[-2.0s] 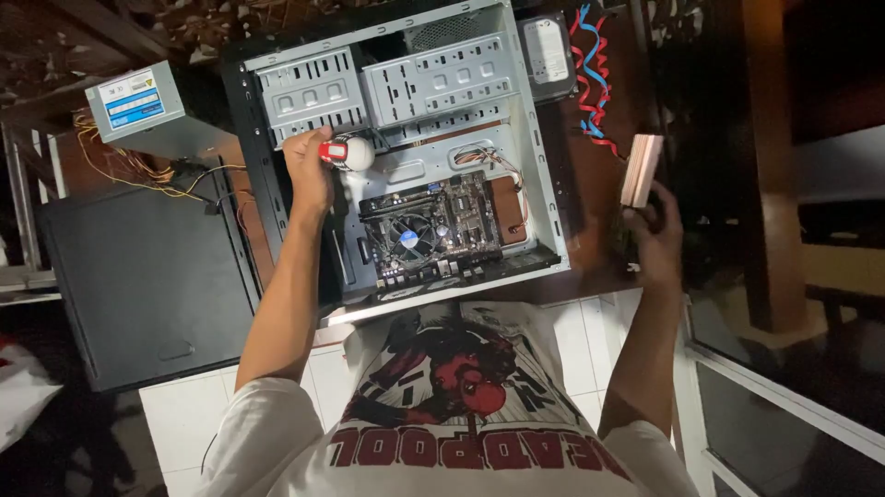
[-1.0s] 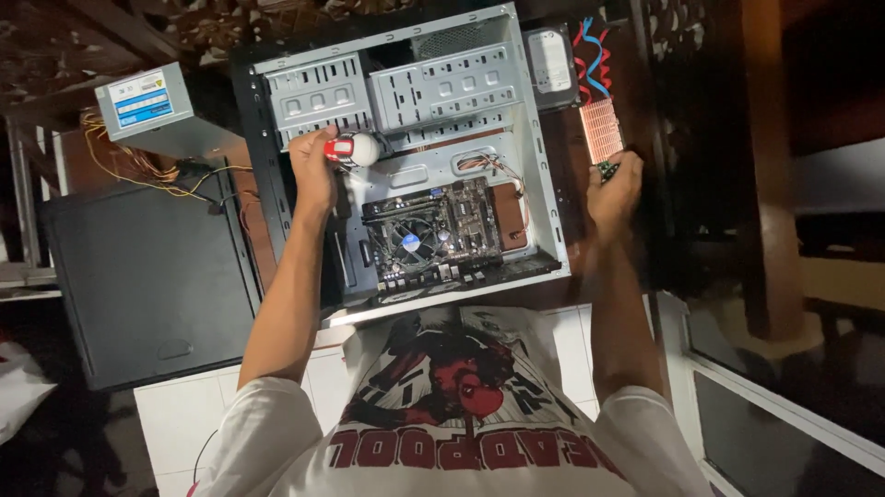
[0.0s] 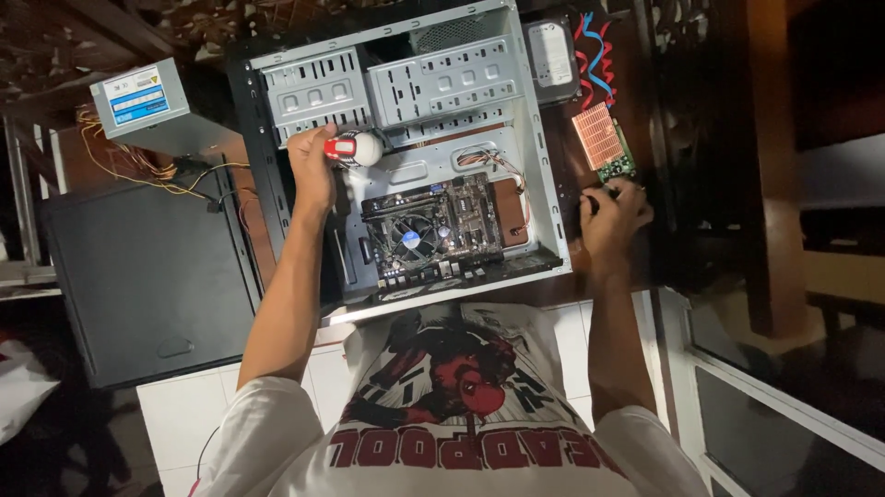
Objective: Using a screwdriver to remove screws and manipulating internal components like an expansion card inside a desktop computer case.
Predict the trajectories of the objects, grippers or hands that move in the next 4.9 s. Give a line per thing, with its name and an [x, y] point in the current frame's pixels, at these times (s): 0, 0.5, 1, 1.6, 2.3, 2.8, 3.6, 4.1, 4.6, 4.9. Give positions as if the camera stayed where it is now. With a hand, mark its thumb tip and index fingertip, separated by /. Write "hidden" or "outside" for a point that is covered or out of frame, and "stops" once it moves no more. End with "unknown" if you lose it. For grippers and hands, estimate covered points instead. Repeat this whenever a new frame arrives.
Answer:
right hand: [580, 197]/[586, 195] [580, 193]/[586, 194] [578, 202]/[582, 203] [566, 156]/[566, 155] [566, 164]/[566, 158] [559, 154]/[560, 144] [569, 173]/[564, 168] [594, 180]/[626, 152] [586, 217]/[618, 176] [625, 159]/[631, 145]

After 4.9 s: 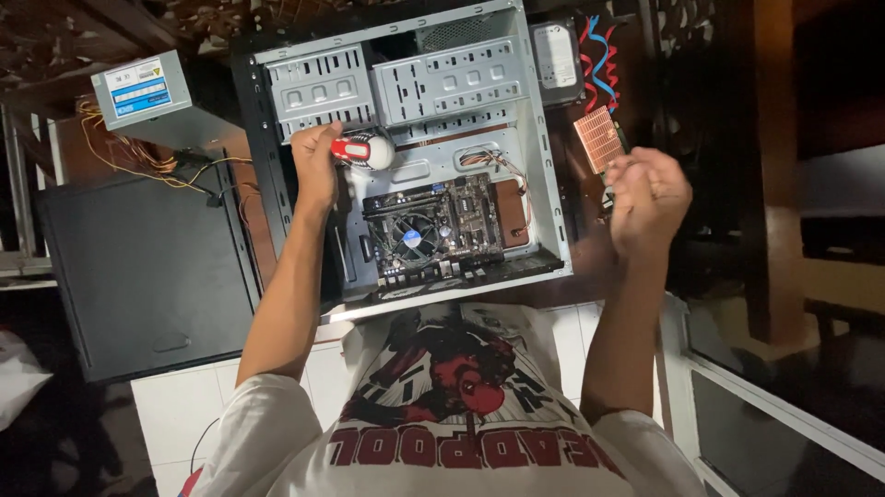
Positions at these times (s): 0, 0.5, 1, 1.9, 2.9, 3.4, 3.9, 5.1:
red and white handled screwdriver: [357, 149] [356, 149] [357, 151] [357, 149] [356, 152] [356, 150] [356, 152] [368, 169]
right hand: [629, 162]/[635, 148] [567, 162]/[568, 156] [569, 153]/[564, 157] [582, 186]/[578, 183] [609, 158]/[603, 164] [595, 160]/[589, 159] [573, 172]/[567, 173] [573, 185]/[572, 194]

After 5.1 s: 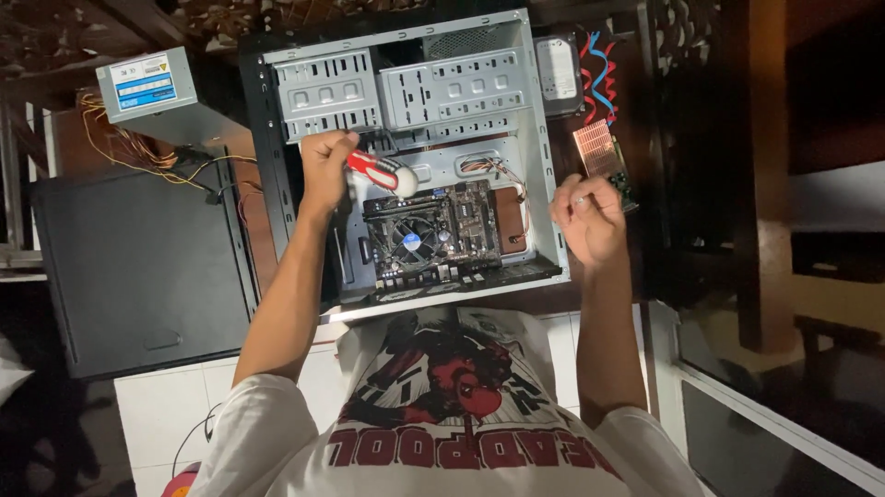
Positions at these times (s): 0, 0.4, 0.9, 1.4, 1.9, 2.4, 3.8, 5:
red and white handled screwdriver: [373, 170] [422, 200] [453, 222] [454, 219] [455, 216] [455, 210] [456, 200] [456, 209]
left hand: [358, 137]/[345, 170] [395, 167]/[370, 187] [432, 180]/[422, 191] [434, 189]/[436, 187] [433, 188]/[436, 185] [410, 154]/[407, 145] [407, 147]/[404, 136] [421, 164]/[423, 155]
right hand: [576, 194]/[575, 202] [498, 181]/[495, 179] [441, 195]/[438, 190] [440, 198]/[438, 195] [449, 190]/[445, 187] [447, 187]/[445, 184] [448, 188]/[451, 181] [442, 189]/[446, 176]

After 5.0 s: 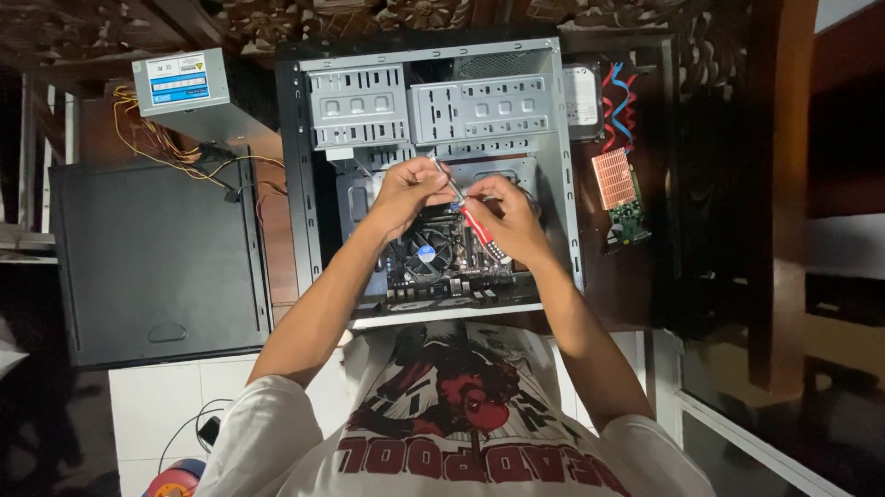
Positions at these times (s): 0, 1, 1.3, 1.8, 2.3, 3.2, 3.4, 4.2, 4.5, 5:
red and white handled screwdriver: [476, 225] [539, 279] [532, 283] [528, 283] [528, 282] [517, 288] stops
left hand: [444, 178]/[445, 169] [455, 242]/[453, 216] [454, 244]/[446, 217] [452, 243]/[449, 219] [454, 243]/[449, 222] [454, 241]/[452, 217] [455, 239]/[450, 217] stops
right hand: [465, 205]/[468, 192] [545, 293]/[544, 265] [537, 298]/[536, 273] [530, 295]/[530, 274] [530, 295]/[531, 273] [513, 300]/[519, 276] [505, 296]/[511, 282] [510, 293]/[523, 278] [506, 293]/[522, 280] [507, 300]/[516, 281]

